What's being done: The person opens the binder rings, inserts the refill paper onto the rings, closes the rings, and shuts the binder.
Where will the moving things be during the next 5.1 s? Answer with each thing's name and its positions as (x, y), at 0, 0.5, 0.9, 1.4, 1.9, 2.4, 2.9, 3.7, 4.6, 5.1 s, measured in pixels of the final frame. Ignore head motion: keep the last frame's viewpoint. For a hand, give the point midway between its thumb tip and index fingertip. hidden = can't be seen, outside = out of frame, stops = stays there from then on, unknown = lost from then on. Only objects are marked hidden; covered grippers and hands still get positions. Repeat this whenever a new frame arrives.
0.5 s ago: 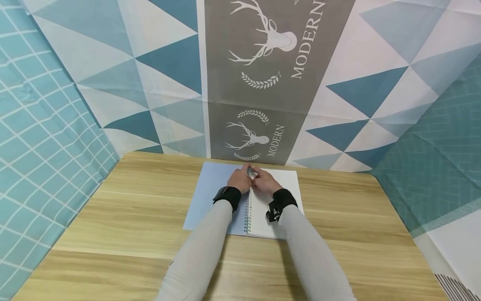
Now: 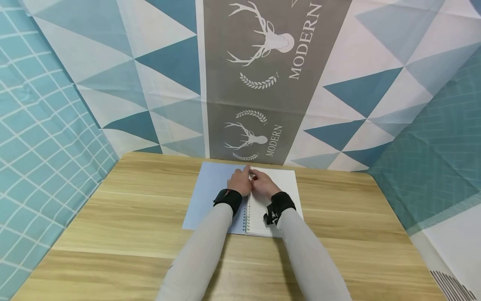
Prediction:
left hand: (246, 173) (242, 188) (225, 204) (221, 209) (240, 223) (243, 224) (245, 225) (235, 225) (199, 214) (187, 207)
right hand: (246, 177) (244, 193) (266, 206) (272, 219) (273, 221) (269, 221) (255, 223) stops

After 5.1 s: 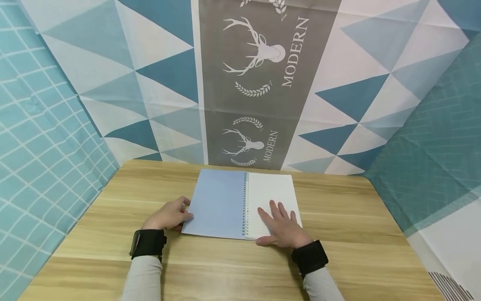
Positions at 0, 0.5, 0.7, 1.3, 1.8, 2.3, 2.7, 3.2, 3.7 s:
light blue ring binder: (243, 205) (243, 205) (243, 203) (257, 204) (269, 200) (273, 203) (272, 205) (256, 204) (249, 205)
left hand: (186, 211) (184, 210) (186, 203) (224, 184) (258, 207) (257, 213) (256, 213) (239, 217) (227, 224)

